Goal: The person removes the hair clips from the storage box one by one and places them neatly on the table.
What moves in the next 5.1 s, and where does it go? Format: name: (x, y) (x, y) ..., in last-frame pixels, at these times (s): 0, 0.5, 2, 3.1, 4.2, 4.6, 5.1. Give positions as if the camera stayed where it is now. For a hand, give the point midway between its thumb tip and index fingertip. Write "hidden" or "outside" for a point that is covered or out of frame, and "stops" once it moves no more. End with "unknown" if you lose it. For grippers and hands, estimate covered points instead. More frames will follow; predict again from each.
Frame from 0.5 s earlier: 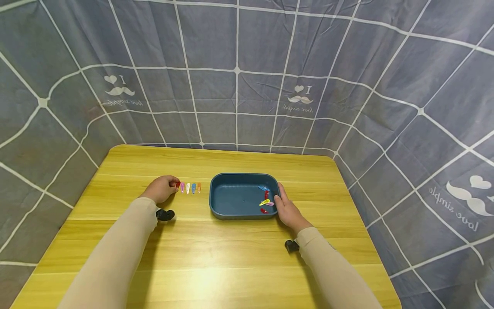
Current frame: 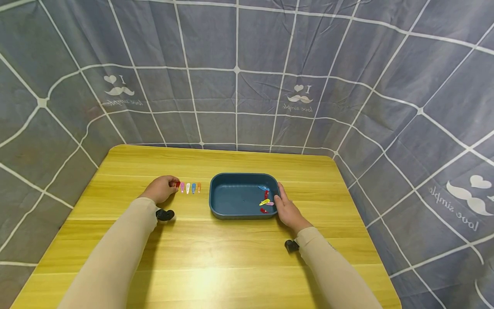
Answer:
left hand: (175, 186) (176, 186) (211, 167) (245, 184) (252, 190) (254, 194) (257, 197)

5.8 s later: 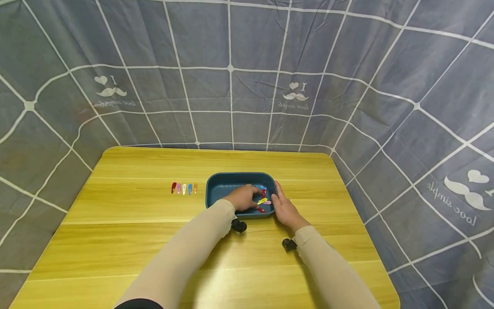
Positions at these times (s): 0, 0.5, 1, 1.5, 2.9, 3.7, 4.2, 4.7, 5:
red hair clip: (261, 210) (261, 210) (264, 209) (265, 207) (263, 195) (260, 190) (258, 185) stops
left hand: (259, 201) (262, 204) (264, 206) (262, 202) (262, 196) (262, 192) (260, 187) stops

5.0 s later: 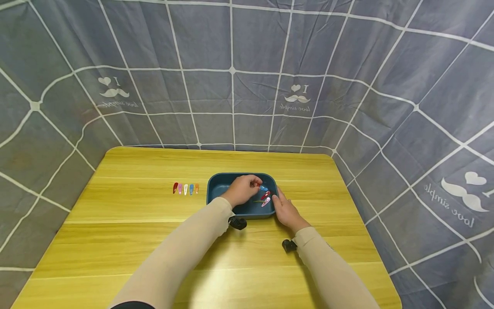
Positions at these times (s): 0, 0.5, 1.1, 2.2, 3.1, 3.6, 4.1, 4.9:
red hair clip: (255, 184) (250, 178) (209, 167) (166, 182) (167, 186) stops
left hand: (258, 186) (252, 180) (210, 168) (165, 182) (167, 186) (167, 186) (167, 186) (179, 164)

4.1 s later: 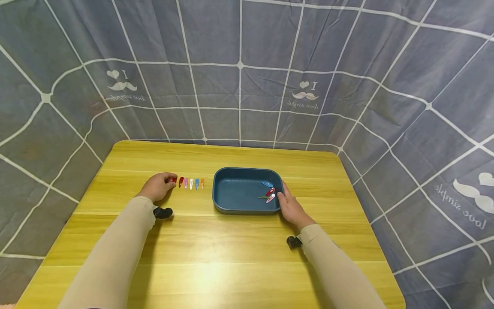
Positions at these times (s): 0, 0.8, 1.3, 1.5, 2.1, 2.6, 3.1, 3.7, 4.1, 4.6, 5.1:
left hand: (173, 181) (186, 159) (231, 166) (245, 174) (256, 188) (261, 194) (259, 190) (264, 201) (266, 205) (264, 205) (260, 204)

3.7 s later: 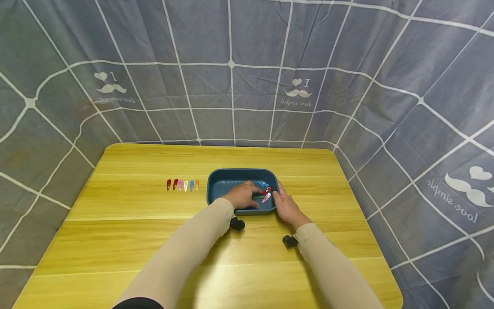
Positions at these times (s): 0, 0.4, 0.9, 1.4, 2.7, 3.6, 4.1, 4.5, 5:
yellow hair clip: (260, 197) (261, 200) (261, 203) (260, 202) (257, 192) (250, 187) (248, 187) (244, 184) (242, 184)
left hand: (259, 201) (261, 205) (259, 204) (256, 204) (253, 195) (250, 186) (248, 188) (245, 185) (242, 184)

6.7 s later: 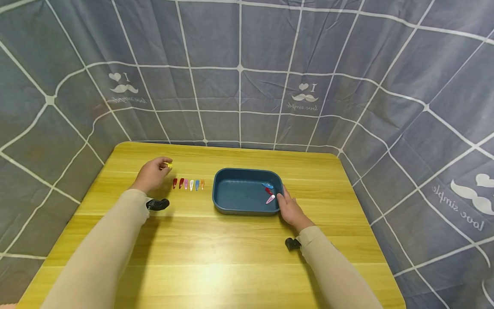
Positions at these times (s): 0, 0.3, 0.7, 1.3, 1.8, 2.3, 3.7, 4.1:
yellow hair clip: (170, 166) (163, 171) (169, 179) (169, 181) (169, 181) (169, 181) hidden (171, 182)
left hand: (169, 165) (162, 171) (167, 178) (166, 181) (166, 182) (166, 182) (179, 162) (220, 161)

